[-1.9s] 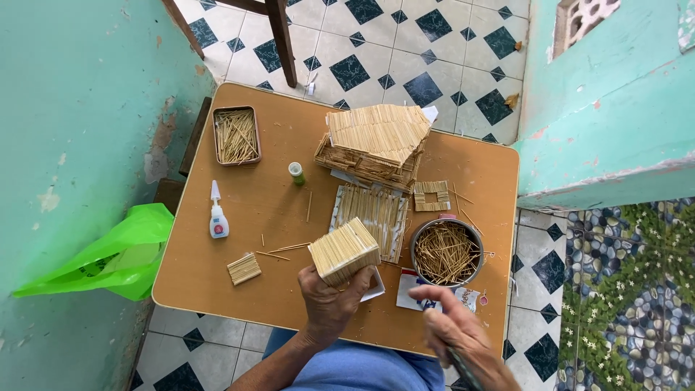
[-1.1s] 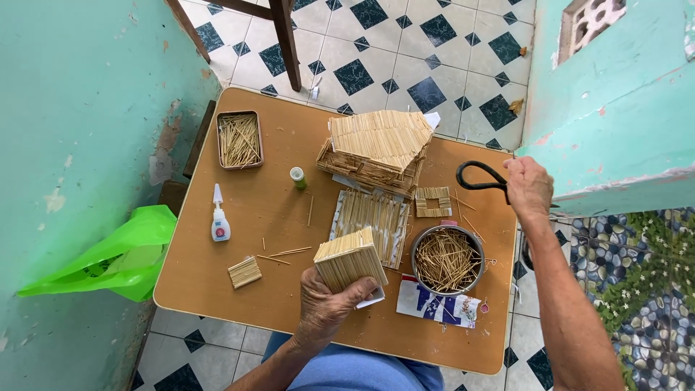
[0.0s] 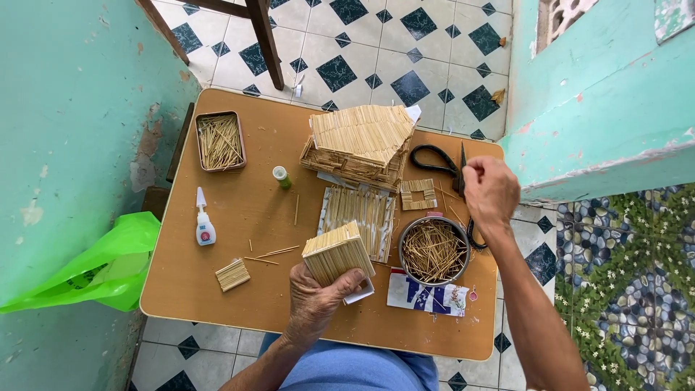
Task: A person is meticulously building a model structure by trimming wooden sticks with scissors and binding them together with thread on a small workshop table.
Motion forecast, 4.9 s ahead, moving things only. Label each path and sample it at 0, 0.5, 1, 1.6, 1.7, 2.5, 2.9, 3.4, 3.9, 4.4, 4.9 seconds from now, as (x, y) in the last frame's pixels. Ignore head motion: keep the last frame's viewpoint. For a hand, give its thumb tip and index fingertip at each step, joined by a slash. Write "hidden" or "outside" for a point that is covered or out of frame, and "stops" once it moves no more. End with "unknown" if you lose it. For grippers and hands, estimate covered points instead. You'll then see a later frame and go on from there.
thin wooden stick: hidden hidden hidden hidden (454, 239) (455, 226) (457, 222) (396, 279) (380, 281) stops
left hand: (362, 274)/(353, 263) (366, 272)/(354, 259) (365, 273)/(355, 257) (363, 274)/(354, 262) (363, 272)/(355, 259) (373, 271)/(362, 260) (374, 272)/(362, 253) (376, 274)/(365, 260) (376, 273)/(365, 259) (376, 273)/(367, 264) (378, 273)/(368, 264)
right hand: (474, 168)/(468, 169) (450, 239)/(456, 237) (442, 235)/(452, 238) (444, 237)/(447, 243) (447, 236)/(448, 239) (471, 234)/(466, 235) (460, 239)/(467, 225) (417, 298)/(431, 299) (392, 299)/(407, 307) (393, 296)/(406, 301) (394, 296)/(406, 301)

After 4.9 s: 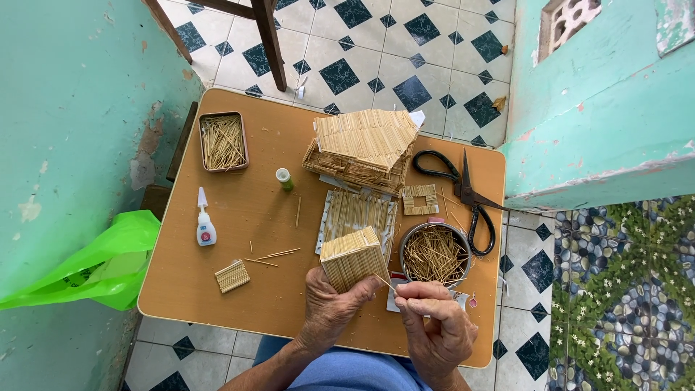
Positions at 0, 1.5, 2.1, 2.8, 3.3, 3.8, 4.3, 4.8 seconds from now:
small box-shaped stick model: (353, 258) (339, 257) stops
thin wooden stick: (388, 286) (371, 274) (364, 269) (362, 270) (359, 269) (362, 265) stops
left hand: (382, 278)/(372, 268) (368, 270)/(355, 256) (362, 269)/(351, 259) (360, 267)/(353, 257) (360, 268)/(350, 255) (359, 268)/(347, 257) (355, 267)/(348, 261) (361, 269)/(351, 258)
right hand: (399, 302)/(411, 307) (373, 274)/(380, 279) (368, 271)/(376, 283) (368, 266)/(368, 269) (366, 268)/(367, 261) (364, 270)/(374, 267) (362, 265)/(365, 276) (365, 265)/(367, 270)

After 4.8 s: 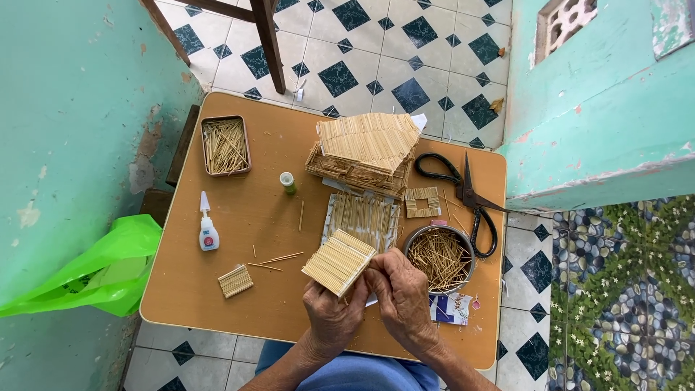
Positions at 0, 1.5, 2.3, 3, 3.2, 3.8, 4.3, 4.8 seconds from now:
small box-shaped stick model: (339, 262) (373, 272) (334, 256) (344, 271) (339, 275) (324, 280) (325, 276) (325, 274)
thin wooden stick: (367, 268) (402, 289) (441, 251) hidden hidden hidden hidden hidden
left hand: (365, 274)/(355, 263) (391, 286)/(388, 280) (363, 274)/(343, 249) (370, 290)/(359, 265) (364, 297)/(348, 269) (349, 296)/(332, 271) (351, 292)/(336, 271) (351, 289)/(335, 271)
right hand: (369, 270)/(371, 275) (409, 286)/(409, 301) (444, 253)/(449, 245) (344, 159)/(344, 157) (260, 119)/(255, 118) (250, 114)/(252, 129) (241, 137)/(253, 152) (235, 143)/(244, 147)

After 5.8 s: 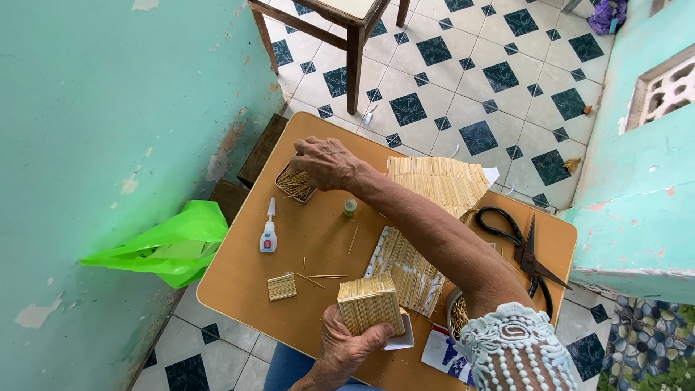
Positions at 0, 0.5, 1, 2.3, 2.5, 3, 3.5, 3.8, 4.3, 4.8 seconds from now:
small box-shaped stick model: (370, 305) (369, 306) (369, 306) (371, 302) (373, 302) (388, 299) (387, 300) (384, 298) (376, 285) (361, 267)
thin wooden stick: hidden hidden hidden hidden hidden hidden hidden (305, 156) (354, 164) (428, 232)
left hand: (392, 328)/(376, 299) (391, 327)/(375, 298) (390, 326)/(373, 294) (394, 324)/(380, 297) (397, 324)/(385, 297) (411, 324)/(397, 291) (409, 323)/(396, 293) (406, 323)/(392, 293) (399, 309)/(384, 282) (391, 287)/(384, 287)
right hand: (310, 172)/(297, 164) (301, 161)/(304, 164) (307, 147)/(315, 159) (308, 151)/(315, 161) (316, 148)/(318, 165) (303, 158)/(302, 164) (307, 158)/(305, 162) (313, 153)/(304, 158) (351, 158)/(349, 143) (459, 231)/(460, 220)

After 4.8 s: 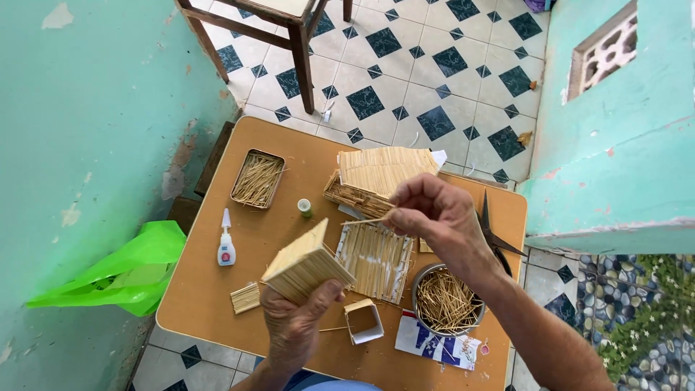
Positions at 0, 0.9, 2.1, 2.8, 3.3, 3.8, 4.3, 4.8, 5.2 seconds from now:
small box-shaped stick model: (306, 266) (333, 240) (379, 269) (387, 280) (385, 282) (378, 279) (371, 272) (360, 279) (363, 286)
thin wooden stick: (364, 222) (373, 269) hidden (421, 311) (415, 310) (409, 303) (404, 299) (390, 299) (393, 300)
left hand: (338, 281)/(332, 282) (357, 258)/(339, 223) (407, 291)/(396, 264) (417, 308)/(402, 272) (413, 307)/(397, 271) (409, 301)/(389, 268) (399, 292)/(385, 277) (389, 291)/(377, 284) (387, 296)/(379, 294)
right hand: (392, 216)/(394, 205) (395, 267)/(395, 261) (397, 303)/(402, 285) (428, 315)/(429, 302) (420, 314)/(423, 305) (419, 306)/(418, 304) (405, 303)/(414, 303) (396, 299)/(399, 301) (400, 299)/(397, 308)

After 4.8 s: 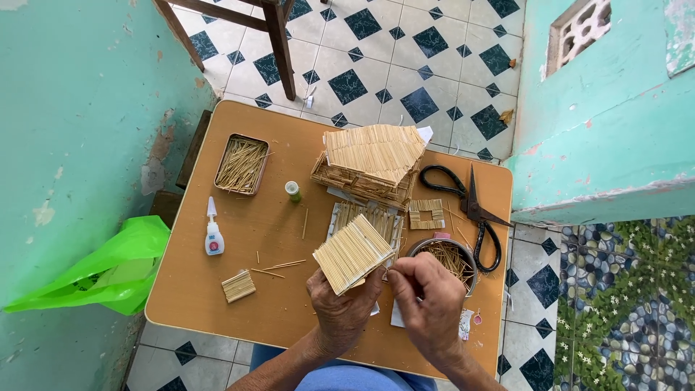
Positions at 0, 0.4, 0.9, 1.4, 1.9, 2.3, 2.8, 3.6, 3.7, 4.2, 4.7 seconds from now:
left hand: (384, 264)/(371, 258) (382, 270)/(374, 267) (381, 267)/(371, 266) (380, 267)/(376, 265) (384, 265)/(379, 257) (384, 260)/(376, 250) (382, 260)/(376, 256) (386, 263)/(382, 256) (385, 264)/(382, 258) stops

